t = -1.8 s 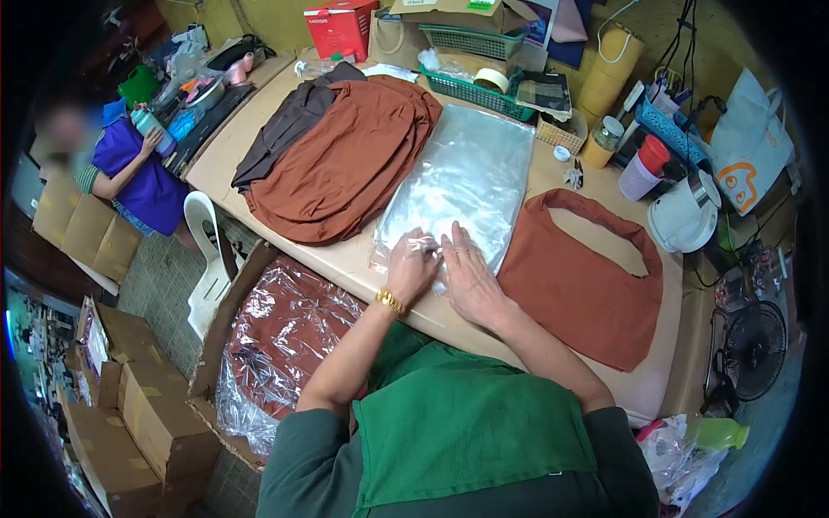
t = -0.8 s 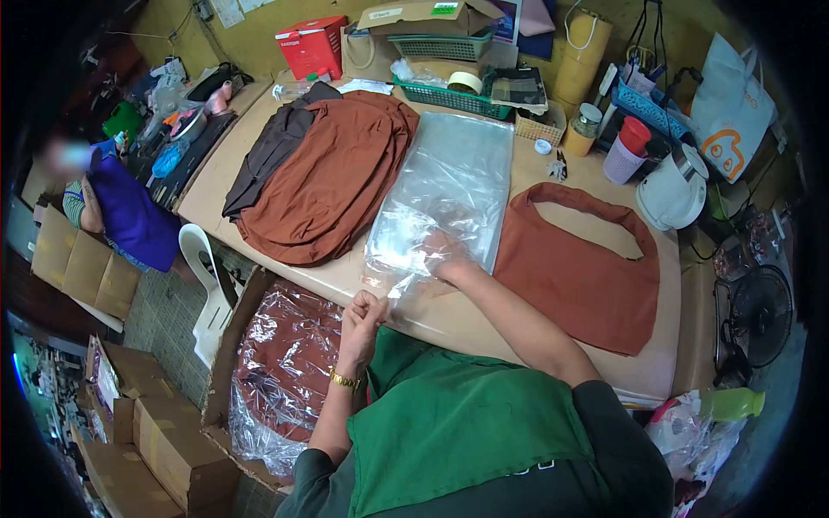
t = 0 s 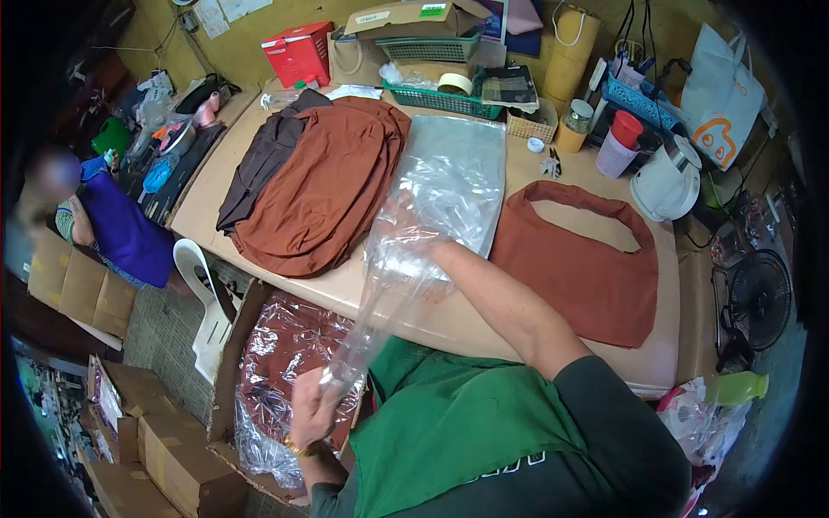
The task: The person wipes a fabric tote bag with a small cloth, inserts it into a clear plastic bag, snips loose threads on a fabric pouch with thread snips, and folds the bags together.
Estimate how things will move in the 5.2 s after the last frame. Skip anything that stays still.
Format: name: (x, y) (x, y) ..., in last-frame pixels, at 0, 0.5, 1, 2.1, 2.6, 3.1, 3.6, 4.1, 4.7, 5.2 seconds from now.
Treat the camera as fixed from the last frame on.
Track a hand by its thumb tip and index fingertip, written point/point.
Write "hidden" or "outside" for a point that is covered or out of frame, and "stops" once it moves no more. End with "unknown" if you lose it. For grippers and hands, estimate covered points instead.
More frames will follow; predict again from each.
rust-brown fabric tote bag: (574, 269) (574, 269) (574, 269) (574, 269) (574, 269) (576, 268) (570, 270) (532, 253) (523, 246) (523, 246)
clear plastic bag: (385, 298) (245, 435) (313, 382) (525, 320) (533, 321) (536, 315) (536, 306) (511, 306) (517, 314) (495, 313)
left hand: (338, 382)/(341, 381) (187, 483)/(175, 450) (261, 379)/(259, 330) (479, 291)/(466, 280) (493, 260)/(481, 253) (528, 235)/(508, 206) (526, 221)/(500, 211) (480, 208)/(449, 167) (465, 281)/(452, 280) (565, 294)/(555, 287)
right hand: (375, 226)/(387, 201) (395, 238)/(394, 205) (418, 294)/(413, 272) (599, 299)/(601, 291) (612, 310)/(621, 294) (610, 308)/(611, 305) (609, 309)/(610, 304) (576, 297)/(581, 280) (615, 284)/(618, 284) (569, 282)/(573, 289)

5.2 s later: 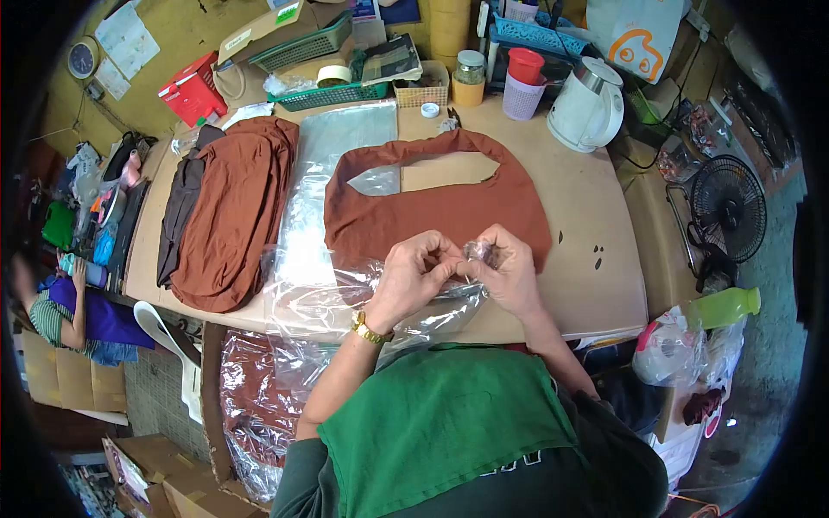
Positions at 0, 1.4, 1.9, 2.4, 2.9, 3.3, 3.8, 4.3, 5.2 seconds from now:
rust-brown fabric tote bag: (438, 215) (438, 215) (438, 215) (438, 215) (438, 215) (438, 215) (443, 231) (465, 245) (459, 233)
clear plastic bag: (389, 304) (399, 302) (448, 293) (372, 292) (362, 300) (411, 300) (363, 190) (455, 174) (383, 160)
left hand: (463, 266)/(453, 259) (299, 257)/(321, 252) (364, 332)/(372, 330) (289, 268)/(306, 262) (255, 275)/(271, 261) (294, 326)/(315, 311) (403, 260)/(381, 228) (445, 260)/(426, 238) (344, 227)/(320, 220)
right hand: (466, 251)/(474, 257) (524, 311)/(514, 304) (558, 210)/(539, 218) (500, 274)/(495, 305) (486, 308)/(492, 307) (556, 234)/(523, 245) (485, 257)/(478, 219) (526, 282)/(529, 257) (476, 334)/(468, 285)

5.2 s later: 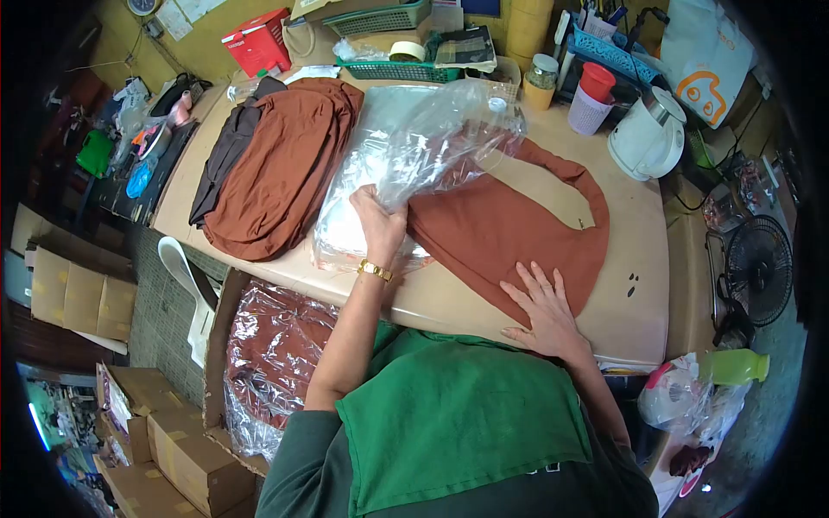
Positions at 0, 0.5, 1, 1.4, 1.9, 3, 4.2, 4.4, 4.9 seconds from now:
rust-brown fabric tote bag: (505, 231) (506, 226) (521, 239) (546, 256) (521, 272) (490, 227) (481, 252) (483, 250) (541, 224)
clear plastic bag: (447, 142) (440, 145) (505, 164) (552, 174) (423, 224) (457, 182) (479, 280) (478, 265) (559, 228)
left hand: (396, 200)/(373, 188) (392, 199)/(373, 185) (480, 239)/(465, 215) (503, 298)/(501, 250) (335, 287)/(336, 272) (378, 268)/(409, 201) (558, 188)/(546, 137) (530, 203)/(522, 186) (635, 361)/(643, 317)
right hand: (505, 333)/(508, 283) (510, 328)/(517, 276) (572, 331)/(561, 307) (507, 219)/(503, 204) (490, 245)/(492, 230) (492, 192)/(480, 182) (437, 240)/(422, 187) (424, 238)/(414, 193) (496, 195)/(512, 151)

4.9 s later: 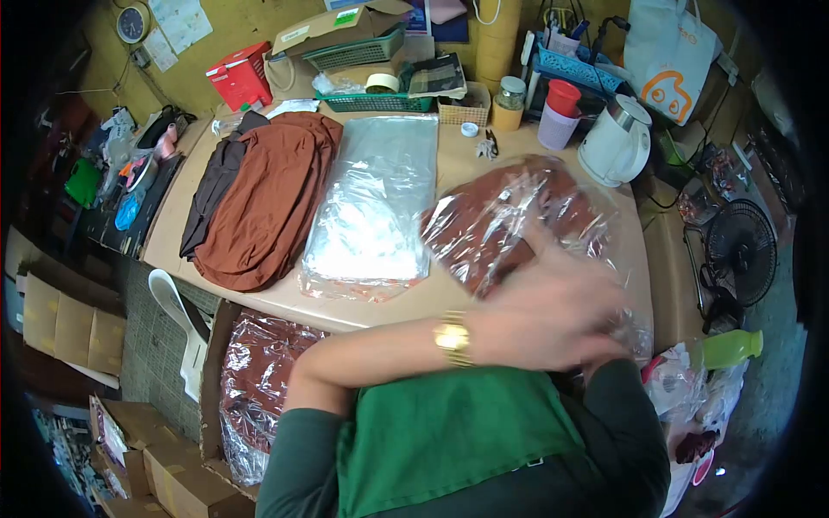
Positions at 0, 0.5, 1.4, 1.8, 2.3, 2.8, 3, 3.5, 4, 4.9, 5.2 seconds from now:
rust-brown fabric tote bag: (518, 240) (535, 247) (534, 245) (495, 270) (487, 270) (482, 269) (479, 225) (360, 267) (368, 261) stops
clear plastic bag: (531, 240) (545, 260) (546, 260) (511, 277) (504, 274) (496, 273) (495, 225) (391, 262) (411, 255) (413, 252) (424, 246)
left hand: (611, 348)/(612, 306) (509, 323)/(509, 307) (495, 306)/(496, 298) (424, 275)/(395, 249) (420, 291)/(402, 285) (428, 281)/(438, 272) (393, 212)/(403, 198) (301, 308)/(297, 297) (361, 249)/(331, 222) unknown
right hand: (472, 216)/(484, 173) (442, 237)/(444, 199) (443, 236)/(449, 194) (462, 249)/(466, 215) (450, 225)/(454, 189) (580, 370)/(573, 351) (585, 217)/(577, 215) (588, 284)/(584, 282) (580, 281)/(576, 285) (535, 202)/(543, 205) (583, 173)/(588, 169)

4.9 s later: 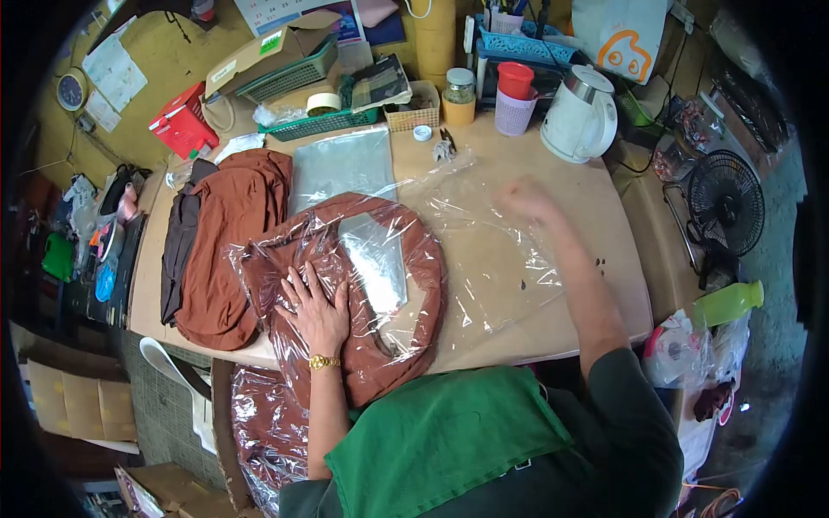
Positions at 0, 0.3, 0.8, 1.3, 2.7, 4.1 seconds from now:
rust-brown fabric tote bag: (345, 293) (345, 293) (344, 296) (347, 299) (300, 334) (312, 338)
clear plastic bag: (389, 275) (396, 272) (391, 280) (374, 290) (341, 332) (349, 325)
right hand: (505, 198)/(513, 198) (550, 158)/(555, 152) (520, 169)/(540, 180) (485, 201)/(481, 195) (423, 269)/(428, 267) (520, 226)/(521, 220)

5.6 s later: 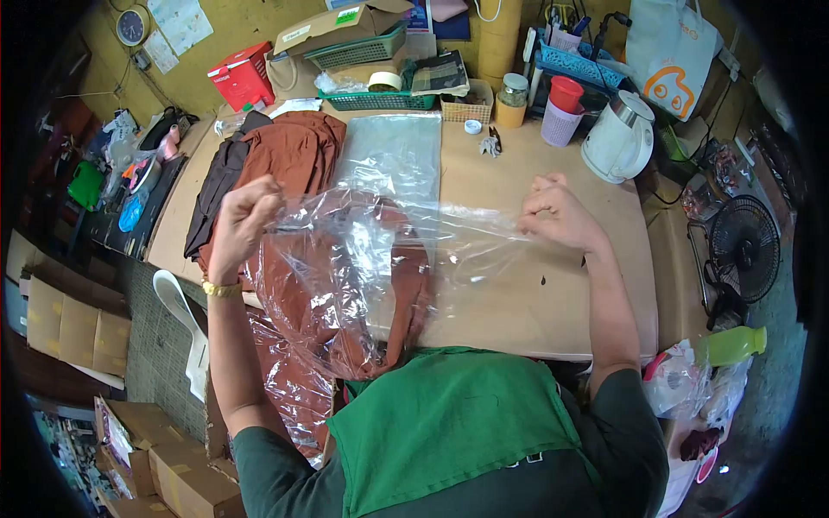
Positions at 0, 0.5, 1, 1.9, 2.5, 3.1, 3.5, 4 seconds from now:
clear plastic bag: (378, 265) (379, 263) (364, 272) (354, 278) (358, 278) stops
left hand: (281, 193)/(273, 215) (278, 208)/(253, 205) (424, 229)/(414, 186) (427, 277)/(436, 264) (445, 264)/(446, 255) (438, 268)/(447, 255) (451, 264)/(449, 257) (443, 265)/(443, 266)
right hand: (520, 233)/(527, 230) (537, 216)/(546, 207) (479, 212)/(478, 211) (443, 240)/(450, 225) (458, 222)/(443, 217) (474, 217)/(461, 209) (462, 218)/(450, 219) (489, 217)/(482, 207)

